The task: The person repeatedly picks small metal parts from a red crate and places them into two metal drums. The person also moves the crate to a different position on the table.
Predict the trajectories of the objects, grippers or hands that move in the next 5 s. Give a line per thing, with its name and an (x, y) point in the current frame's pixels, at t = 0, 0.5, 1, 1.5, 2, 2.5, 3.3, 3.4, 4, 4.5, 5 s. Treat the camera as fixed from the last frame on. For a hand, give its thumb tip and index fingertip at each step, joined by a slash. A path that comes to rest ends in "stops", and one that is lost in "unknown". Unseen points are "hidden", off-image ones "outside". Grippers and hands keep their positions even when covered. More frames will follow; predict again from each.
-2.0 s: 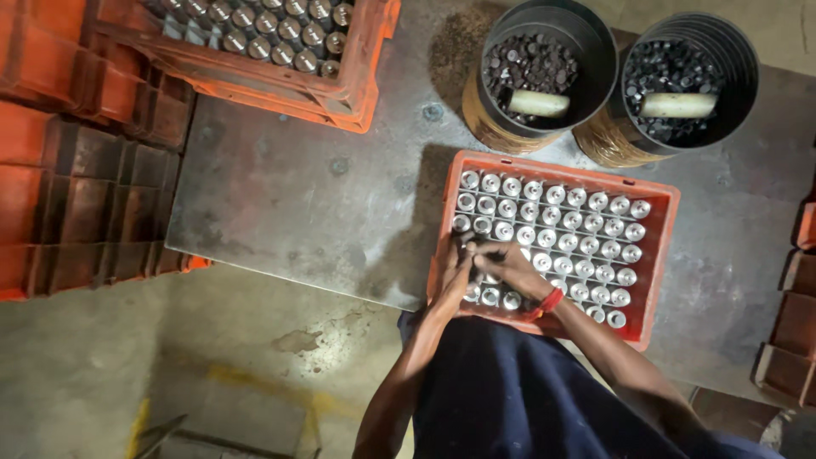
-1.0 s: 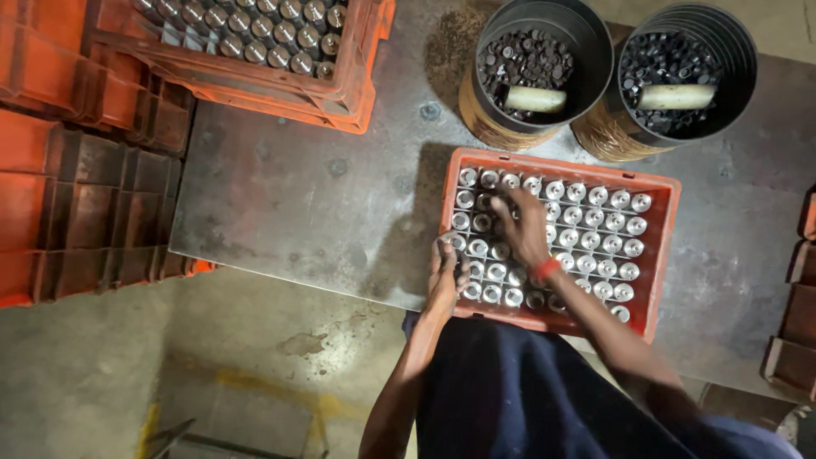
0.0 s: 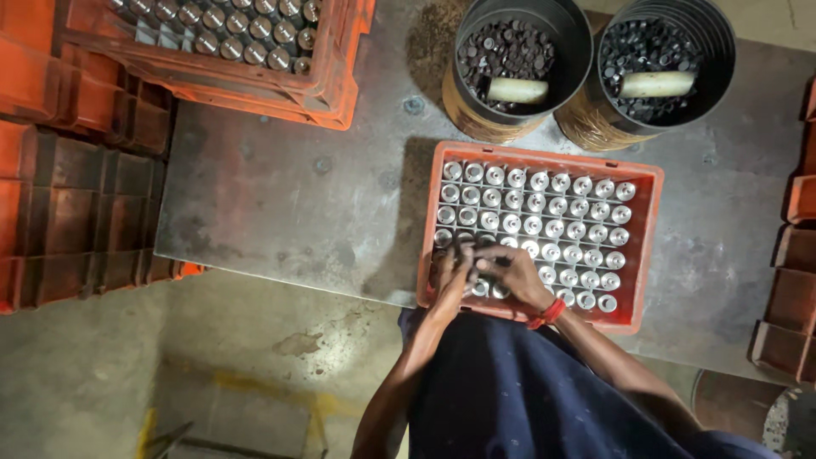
handful of small black caps: hidden hidden hidden hidden hidden (501, 231) (457, 258) (457, 259) (458, 266) (478, 273) (464, 277)
left hand: (470, 251)/(472, 249) (450, 241)/(464, 240) (442, 242)/(443, 238) (437, 245)/(440, 247) (427, 241)/(435, 242) (471, 236)/(488, 234) (451, 242)/(450, 241) (452, 237)/(453, 236) (457, 247)/(467, 246) (488, 265)/(491, 256) (458, 261)/(465, 259)
right hand: (475, 265)/(471, 248) (491, 234)/(493, 216) (498, 212)/(490, 199) (618, 83)/(623, 77) (593, 54)/(606, 47) (510, 206)/(508, 206) (491, 180)/(484, 173) (493, 184)/(487, 167) (509, 261)/(503, 244) (494, 275)/(493, 257) (500, 280)/(494, 260)

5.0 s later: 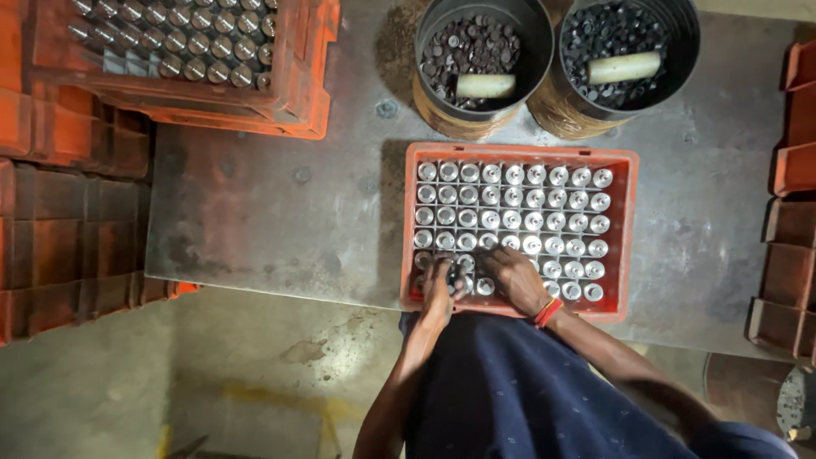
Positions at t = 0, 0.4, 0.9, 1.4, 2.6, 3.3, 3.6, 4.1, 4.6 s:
handful of small black caps: (454, 275) (462, 268) (454, 264) (457, 262) (463, 264) (465, 280) (480, 270) (465, 279) (471, 277)
left hand: (448, 260)/(455, 258) (466, 248)/(465, 247) (452, 241)/(460, 242) (452, 243)/(456, 240) (463, 245)/(466, 240) (460, 262)/(465, 260) (486, 266)/(488, 249) (466, 259)/(474, 257) (480, 260)/(482, 253)
right hand: (489, 277)/(482, 256) (493, 248)/(491, 241) (491, 220)/(491, 207) (497, 209)/(492, 198) (493, 207)/(493, 192) (511, 279)/(502, 262) (505, 268)/(502, 256) (503, 251)/(496, 234) (514, 232)/(511, 225)

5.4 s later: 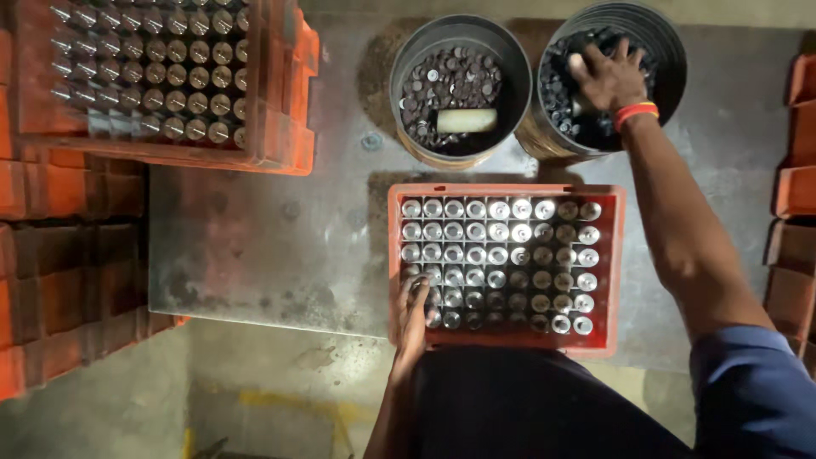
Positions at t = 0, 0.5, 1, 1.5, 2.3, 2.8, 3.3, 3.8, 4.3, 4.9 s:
handful of small black caps: hidden (617, 64) (480, 263) (467, 289) (470, 279) (450, 286) (478, 301) (465, 304) (473, 301) (486, 301)
left hand: (427, 284)/(426, 277) (423, 273)/(427, 273) (459, 263)/(479, 258) (458, 266)/(471, 266) (472, 267)/(469, 250) (442, 262)/(450, 263) (475, 281)/(481, 277) (460, 282)/(470, 284) (470, 283)/(483, 285) (494, 283)/(504, 277)
right hand: (569, 58)/(582, 38) (594, 55)/(598, 54) (479, 253)/(481, 254) (489, 255)/(487, 248) (486, 267)/(479, 259) (503, 199)/(494, 193) (496, 288)/(493, 277) (513, 308)/(510, 292) (523, 283)/(520, 269) (503, 297)/(498, 277)

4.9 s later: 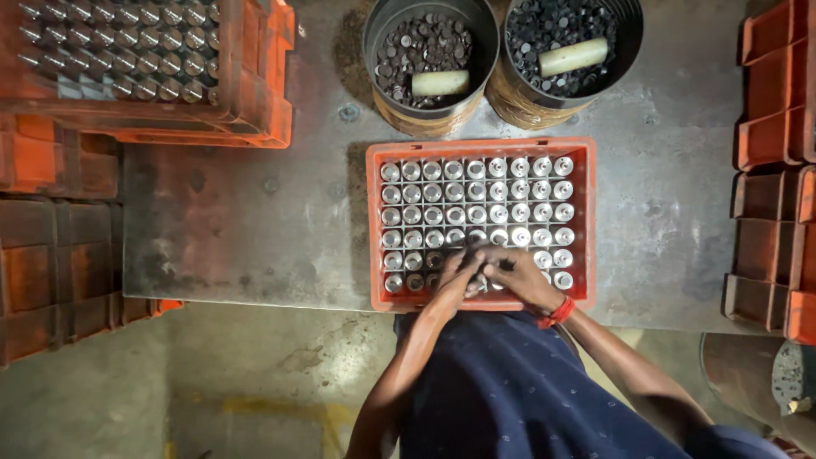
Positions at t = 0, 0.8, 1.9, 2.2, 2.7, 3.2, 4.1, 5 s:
handful of small black caps: (469, 272) (467, 256) (451, 256) (451, 255) (458, 250) (454, 260) (449, 263) (453, 268)
left hand: (476, 252)/(485, 247) (470, 245)/(469, 234) (441, 238)/(451, 240) (448, 240)/(455, 229) (456, 232)/(464, 223) (453, 240)/(462, 241) (449, 242)/(452, 244) (459, 250)/(464, 249)
right hand: (484, 263)/(479, 245) (482, 248)/(479, 228) (500, 180)/(498, 172) (493, 182)/(494, 167) (507, 201)/(508, 190) (507, 188)/(510, 170) (513, 209)/(509, 190) (521, 231)/(512, 215)

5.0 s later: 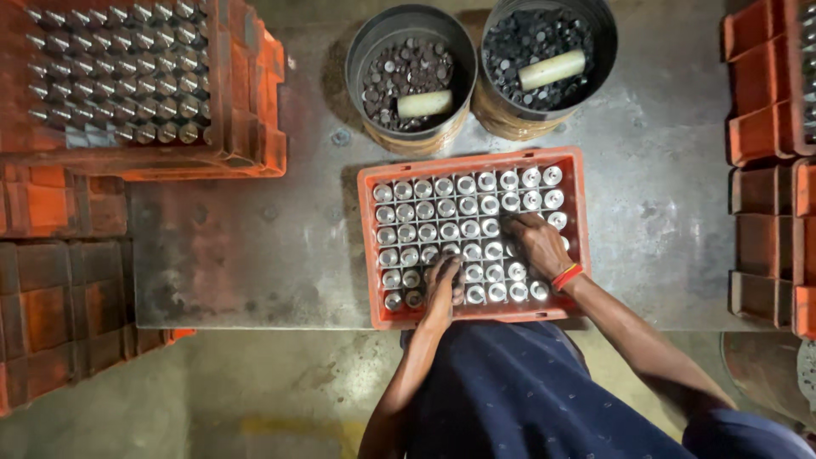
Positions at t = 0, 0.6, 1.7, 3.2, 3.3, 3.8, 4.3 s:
handful of small black caps: hidden hidden (459, 273) (465, 295) (469, 298) (487, 313) (485, 307)
left hand: (458, 262)/(463, 260) (436, 265)/(438, 260) (453, 252)/(478, 248) (462, 275)/(473, 269) (467, 277)/(475, 275) (482, 295)/(489, 293) (479, 287)/(483, 279)
right hand: (519, 239)/(508, 224) (518, 60)/(523, 45) (445, 269)/(449, 258) unknown

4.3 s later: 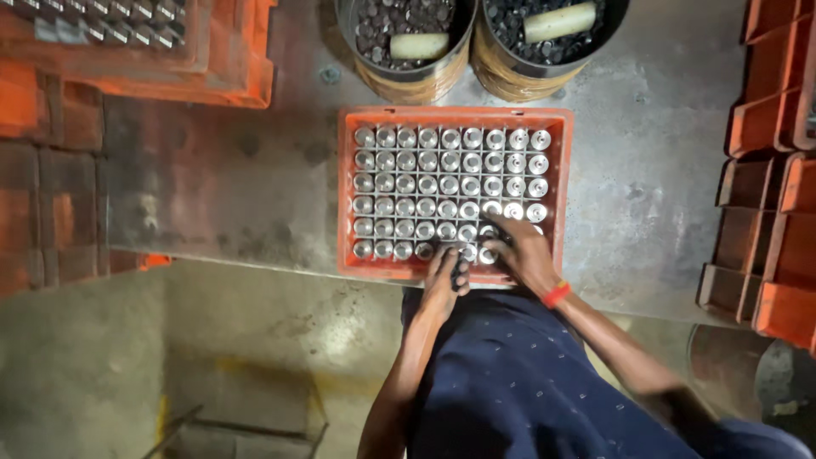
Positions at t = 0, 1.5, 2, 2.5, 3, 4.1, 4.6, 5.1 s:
handful of small black caps: (458, 272) (462, 259) (462, 258) (477, 253) (462, 250) (480, 230) (468, 243) (482, 257)
left hand: (455, 251)/(461, 244) (466, 236)/(475, 242) (469, 237)/(472, 238) (491, 239)/(498, 235) (464, 228)/(475, 231) (486, 223)/(490, 214) (469, 223)/(481, 222) (489, 238)/(499, 233)
right hand: (489, 244)/(486, 222) (558, 241)/(553, 236) (546, 258)/(538, 241) (516, 252)/(519, 229) (521, 230)/(512, 218) (500, 223)/(492, 216) (538, 204)/(532, 191) (521, 235)/(519, 227)

